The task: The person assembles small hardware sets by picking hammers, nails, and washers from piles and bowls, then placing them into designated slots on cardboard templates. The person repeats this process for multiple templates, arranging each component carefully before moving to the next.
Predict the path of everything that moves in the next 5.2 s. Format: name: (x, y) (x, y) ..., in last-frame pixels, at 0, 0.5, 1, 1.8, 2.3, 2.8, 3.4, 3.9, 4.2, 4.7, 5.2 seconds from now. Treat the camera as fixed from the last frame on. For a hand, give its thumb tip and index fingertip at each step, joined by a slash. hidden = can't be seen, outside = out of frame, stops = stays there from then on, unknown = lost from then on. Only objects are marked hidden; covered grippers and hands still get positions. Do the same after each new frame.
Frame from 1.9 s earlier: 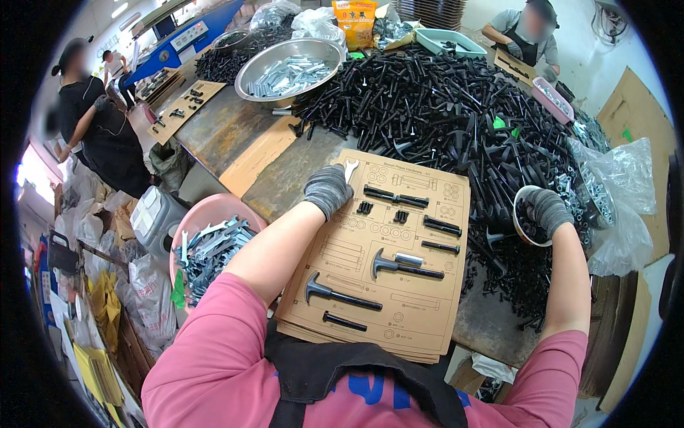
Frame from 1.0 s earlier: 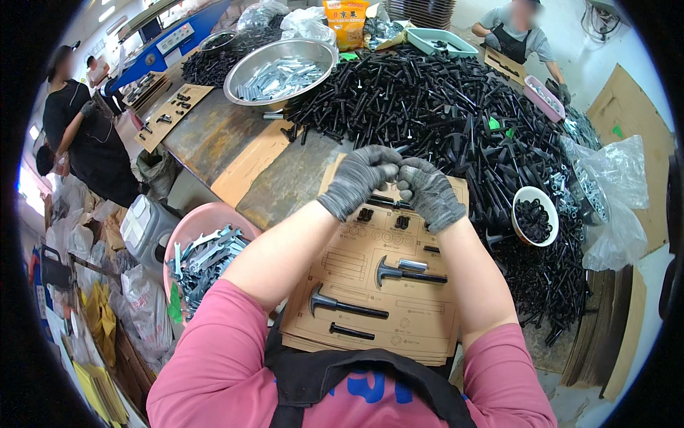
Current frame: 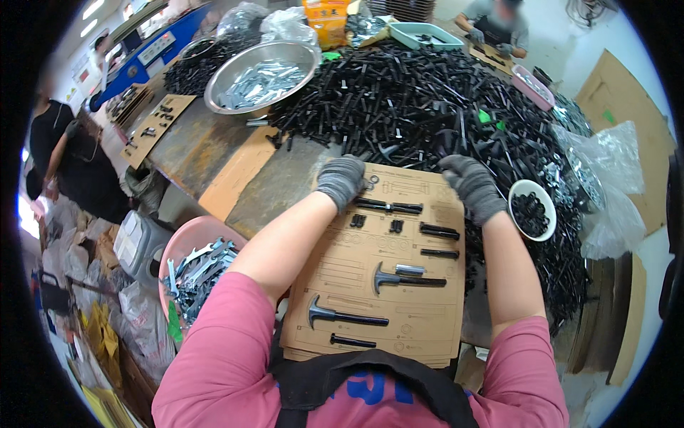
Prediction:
metal washer: hidden hidden hidden hidden hidden hidden hidden (468, 199) (441, 195) (368, 236) (371, 241)
metal washer: hidden hidden hidden hidden hidden hidden hidden (467, 198) (440, 195) (376, 237) (383, 243)
left hand: (366, 182)/(357, 176) (359, 182)/(355, 174) (355, 181)/(358, 176) (360, 184)/(361, 180) (360, 183)/(360, 180) (356, 177)/(356, 170) (344, 190)/(342, 184) (440, 215)/(441, 188) (443, 205)/(444, 187) (372, 237)/(374, 230) (364, 231)/(377, 224)
right hand: (447, 173)/(444, 162) (515, 207)/(517, 197) (526, 192)/(526, 184) (377, 183)/(376, 178) (403, 171)/(403, 169) (528, 203)/(532, 194) (522, 194)/(525, 186) (473, 193)/(471, 185) (447, 199)/(440, 196) (532, 210)/(533, 201) (529, 201)/(529, 194)

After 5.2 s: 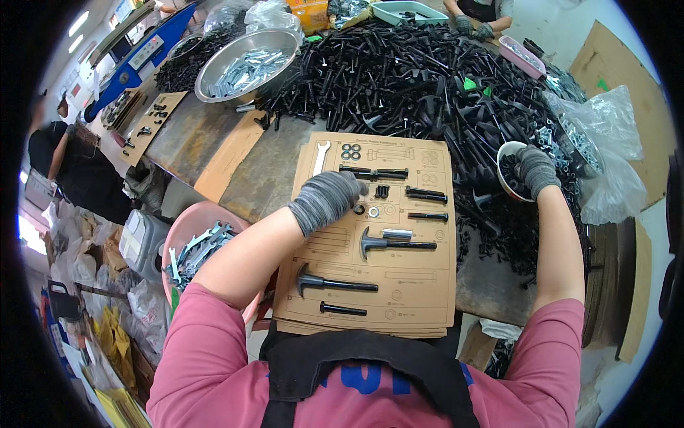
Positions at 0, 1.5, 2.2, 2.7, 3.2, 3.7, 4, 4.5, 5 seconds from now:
small silver wrench: (320, 162) (320, 162) (320, 162) (320, 162) (320, 162) (320, 162) (320, 162) (320, 162) (280, 160)
cardboard template with hardware set: (370, 227) (370, 227) (370, 227) (370, 227) (370, 227) (370, 227) (370, 227) (368, 222) (331, 222)
black washer: (356, 148) (356, 148) (356, 148) (356, 148) (356, 148) (356, 148) (356, 148) (356, 148) (318, 147)
black washer: (346, 147) (346, 147) (346, 147) (346, 147) (346, 147) (346, 147) (346, 147) (346, 147) (307, 147)
black washer: (356, 156) (356, 156) (356, 156) (356, 156) (356, 156) (356, 156) (356, 156) (356, 156) (317, 156)
black washer: (345, 155) (345, 155) (345, 155) (345, 155) (345, 155) (345, 155) (345, 155) (345, 155) (306, 156)
metal washer: (359, 210) (358, 210) (359, 209) (359, 208) (358, 208) (357, 208) (357, 208) (357, 208) (306, 205)
metal washer: (373, 212) (373, 212) (370, 210) (371, 209) (369, 209) (369, 209) (369, 209) (369, 209) (316, 207)
metal washer: hidden (381, 211) (381, 209) (379, 209) (380, 210) (380, 210) (380, 210) (380, 210) (327, 209)
metal washer: hidden (389, 209) (392, 209) (390, 209) (389, 210) (391, 211) (391, 211) (391, 211) (337, 212)
left hand: (351, 200)/(364, 192) (337, 213)/(356, 204) (354, 212)/(370, 204) (349, 213)/(366, 206) (340, 215)/(356, 205) (303, 231)/(306, 208) (286, 326)/(279, 293) (286, 309)/(280, 279) (221, 284)/(236, 277)
right hand: (521, 164)/(521, 158) (389, 207)/(391, 201) (406, 214)/(398, 207) (395, 217)/(387, 210) (405, 215)/(397, 209) (443, 157)/(440, 148) (438, 147)/(443, 143) (450, 142)/(451, 147) (417, 149)/(415, 142)

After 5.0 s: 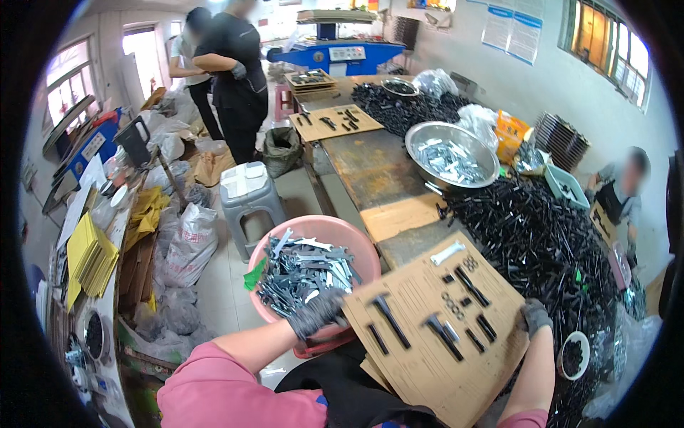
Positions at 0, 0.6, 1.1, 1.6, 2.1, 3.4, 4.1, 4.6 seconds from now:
small silver wrench: (448, 253) (403, 199) (394, 178) (397, 178) (397, 178) hidden hidden hidden
cardboard template with hardware set: (440, 318) (382, 243) (373, 216) (375, 216) (385, 216) stops
black washer: (474, 263) (428, 212) (415, 191) (419, 191) (419, 191) hidden hidden hidden
black washer: (469, 258) (423, 207) (412, 186) (416, 187) (416, 187) hidden hidden hidden
black washer: (470, 269) (422, 214) (410, 193) (413, 192) (413, 192) hidden hidden hidden
black washer: (465, 263) (418, 209) (407, 188) (411, 188) (411, 188) hidden hidden hidden
metal washer: (445, 296) (388, 225) (378, 201) (381, 200) (381, 200) hidden hidden hidden
metal washer: (450, 303) (391, 231) (379, 206) (383, 205) (383, 205) hidden hidden hidden
metal washer: (455, 309) (394, 239) (382, 211) (385, 210) (385, 210) hidden hidden hidden
metal washer: (460, 316) (398, 244) (383, 217) (387, 216) (387, 216) hidden hidden hidden
left hand: (344, 300)/(351, 302) (305, 204)/(309, 204) (296, 185)/(296, 183) (307, 189)/(301, 179) (470, 343)/(494, 327) (471, 379)/(481, 360) (457, 363)/(476, 352) (471, 372)/(487, 360)
right hand: (523, 306)/(523, 300) (476, 254)/(473, 253) (449, 232)/(449, 234) (489, 315)/(490, 304) (485, 408)/(492, 402) unknown

